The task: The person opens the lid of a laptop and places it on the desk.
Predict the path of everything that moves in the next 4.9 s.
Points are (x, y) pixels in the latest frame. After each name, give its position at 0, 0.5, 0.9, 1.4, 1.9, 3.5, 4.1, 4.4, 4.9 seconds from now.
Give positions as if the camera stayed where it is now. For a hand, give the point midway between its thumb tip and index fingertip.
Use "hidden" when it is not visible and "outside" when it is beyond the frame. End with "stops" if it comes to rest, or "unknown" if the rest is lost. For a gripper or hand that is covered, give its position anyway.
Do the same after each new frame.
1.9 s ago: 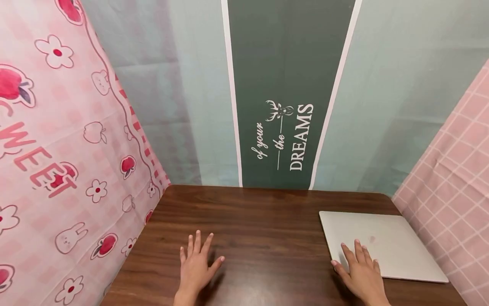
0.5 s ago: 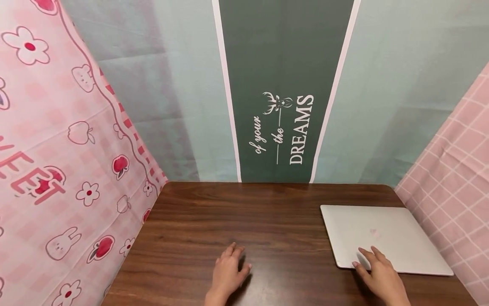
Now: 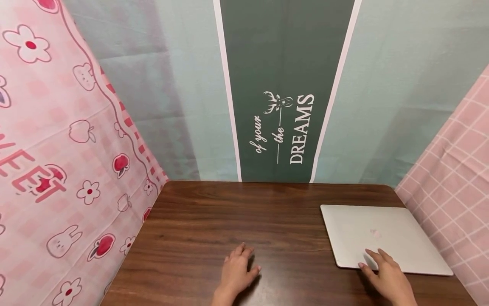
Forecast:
left hand: (261, 262) (270, 265) (275, 266) (292, 268) (314, 275) (337, 254) (347, 260) stops
right hand: (372, 262) (378, 263) (388, 261) (405, 256) (422, 257) unknown

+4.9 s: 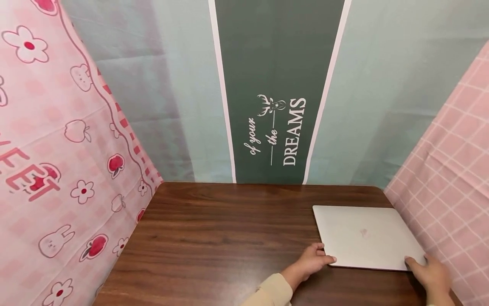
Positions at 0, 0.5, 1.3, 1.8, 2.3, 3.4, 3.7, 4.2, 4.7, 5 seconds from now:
silver laptop: (368, 236) (369, 236) (364, 243) (359, 247) (355, 249) (346, 252) (343, 253) (341, 253) stops
left hand: (338, 257) (337, 253) (331, 257) (327, 261) (321, 264) (306, 265) (302, 265) (299, 266) (296, 266) (295, 265)
right hand: (429, 262) (424, 259) (424, 264) (421, 270) (416, 275) (408, 281) (405, 282) (402, 283) (400, 284) (398, 284)

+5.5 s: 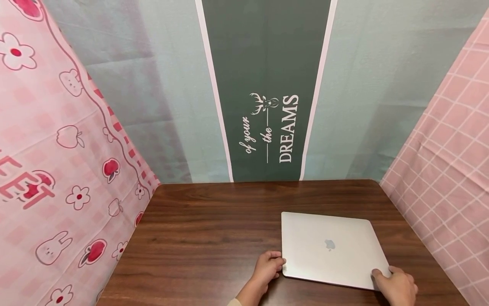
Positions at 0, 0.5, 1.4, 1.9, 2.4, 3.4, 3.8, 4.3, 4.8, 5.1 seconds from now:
silver laptop: (332, 249) (328, 249) (316, 248) (311, 247) (307, 247) (293, 246) (289, 247) (288, 247) (287, 251) (287, 251)
left hand: (289, 261) (286, 261) (274, 260) (269, 260) (264, 259) (251, 260) (248, 262) (248, 264) (245, 268) (246, 269)
right hand: (392, 276) (388, 276) (374, 274) (368, 272) (363, 270) (350, 269) (347, 270) (346, 271) (345, 277) (345, 278)

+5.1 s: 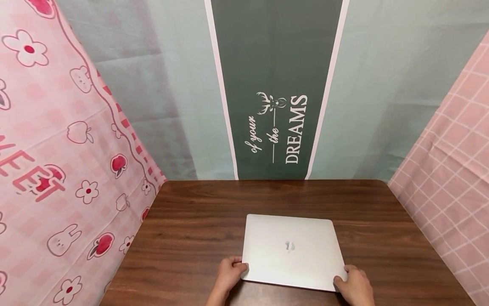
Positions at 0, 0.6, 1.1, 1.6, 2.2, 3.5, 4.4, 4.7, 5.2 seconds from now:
right hand: (351, 279) (347, 273) (344, 270) (307, 271) (289, 278) (290, 276) (289, 276) (289, 274) (289, 271)

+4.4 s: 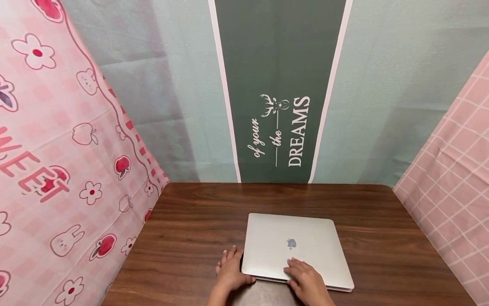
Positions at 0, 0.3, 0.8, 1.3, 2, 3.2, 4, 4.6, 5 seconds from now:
right hand: (292, 280) (292, 278) (292, 275) (292, 271) (293, 268) (295, 234) (297, 217) (327, 204) (335, 201)

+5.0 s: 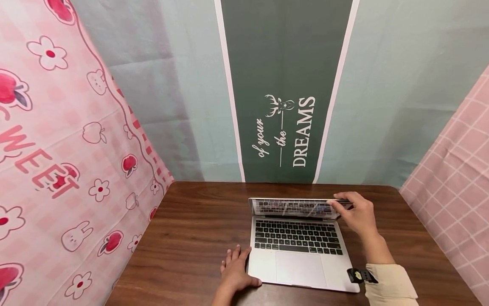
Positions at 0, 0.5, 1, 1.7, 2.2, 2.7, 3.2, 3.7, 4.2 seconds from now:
silver laptop: (300, 239) (300, 238) (299, 236) (299, 233) (298, 230) (298, 228) (298, 227) (298, 226) hidden
right hand: (340, 202) (350, 197) (352, 194) (352, 189) (348, 183) (344, 177) (343, 174) (340, 170) unknown

